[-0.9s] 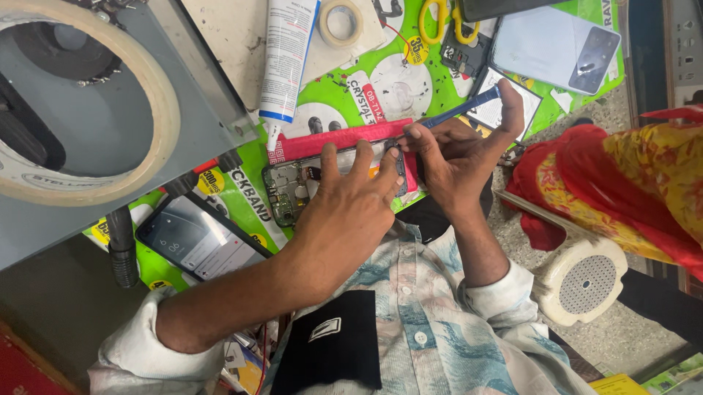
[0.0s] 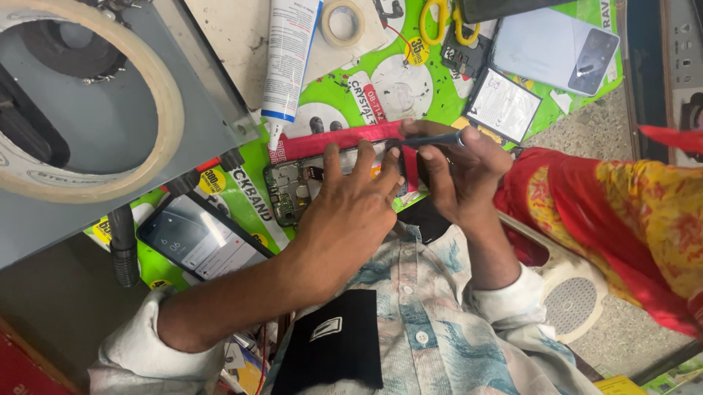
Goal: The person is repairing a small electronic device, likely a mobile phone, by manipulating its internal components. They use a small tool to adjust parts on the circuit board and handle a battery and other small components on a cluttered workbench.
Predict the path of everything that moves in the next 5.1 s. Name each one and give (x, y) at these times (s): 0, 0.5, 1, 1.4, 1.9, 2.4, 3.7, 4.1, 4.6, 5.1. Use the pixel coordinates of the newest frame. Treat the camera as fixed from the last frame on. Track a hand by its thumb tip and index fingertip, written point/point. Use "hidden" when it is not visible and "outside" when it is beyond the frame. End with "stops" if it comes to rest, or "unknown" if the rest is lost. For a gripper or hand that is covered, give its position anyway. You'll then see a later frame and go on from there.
left hand: (369, 217)/(365, 205) (370, 216)/(366, 202) (367, 208)/(386, 182) (356, 215)/(394, 177) (363, 212)/(392, 180) (370, 209)/(389, 180) (368, 209)/(384, 185) (370, 208)/(389, 180) stops
right hand: (423, 154)/(469, 134) (405, 154)/(457, 131) (417, 154)/(455, 130) (416, 153)/(448, 127) (421, 154)/(470, 135) (411, 159)/(464, 146) (419, 152)/(432, 128) (418, 151)/(471, 136) (414, 151)/(434, 127) (415, 151)/(445, 124)

